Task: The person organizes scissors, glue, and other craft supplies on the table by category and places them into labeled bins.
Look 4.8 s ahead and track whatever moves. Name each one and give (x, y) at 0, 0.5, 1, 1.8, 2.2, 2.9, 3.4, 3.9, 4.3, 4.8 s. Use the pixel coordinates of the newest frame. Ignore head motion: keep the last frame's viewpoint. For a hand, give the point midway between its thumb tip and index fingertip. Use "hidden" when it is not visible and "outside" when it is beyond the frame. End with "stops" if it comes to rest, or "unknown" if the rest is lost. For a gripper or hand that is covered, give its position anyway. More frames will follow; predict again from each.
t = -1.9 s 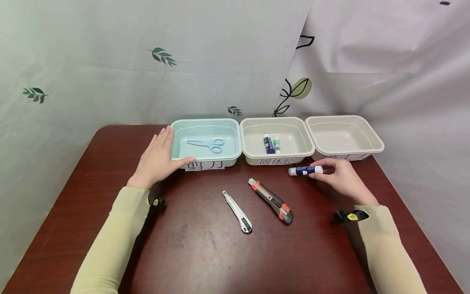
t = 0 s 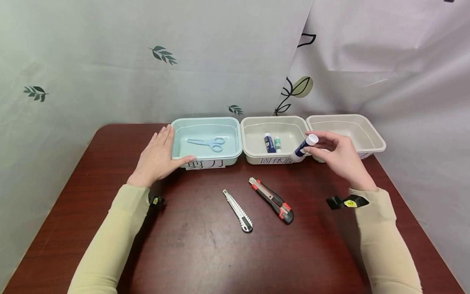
large blue and white glue stick: (306, 145) (306, 134) (302, 125) (292, 142) stops
right hand: (305, 142) (307, 124) (302, 117) (294, 122) (289, 126) (276, 148) (265, 171) (259, 187) (259, 195) (261, 196)

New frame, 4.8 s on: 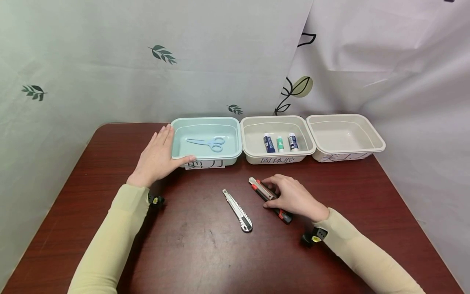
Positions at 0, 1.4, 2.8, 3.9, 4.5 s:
red and black utility knife: (271, 199) (274, 193) (328, 138) (345, 128) (342, 134)
right hand: (261, 196) (265, 189) (326, 130) (341, 123) (338, 135)

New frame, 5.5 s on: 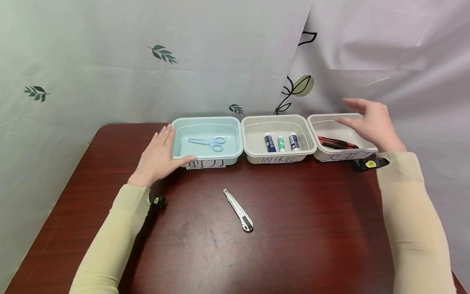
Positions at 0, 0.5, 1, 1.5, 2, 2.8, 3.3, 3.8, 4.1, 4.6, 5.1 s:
silver utility knife: (239, 210) (239, 210) (239, 210) (239, 210) (239, 210) (239, 210) (238, 210) (238, 210) (242, 207) (247, 200) (254, 194)
right hand: (339, 107) (326, 110) (298, 123) (257, 151) (234, 183) (227, 206) (227, 207) (227, 206) (232, 203) (238, 197) (245, 191)

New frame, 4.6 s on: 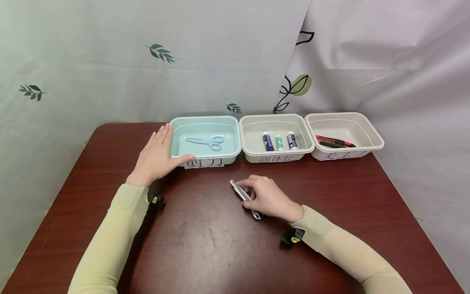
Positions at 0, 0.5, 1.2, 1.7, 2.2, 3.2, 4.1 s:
silver utility knife: (245, 199) (252, 192) (263, 182) (273, 169) (291, 153) (331, 125) (334, 134)
right hand: (237, 196) (244, 189) (256, 180) (267, 168) (288, 151) (329, 121) (338, 119)

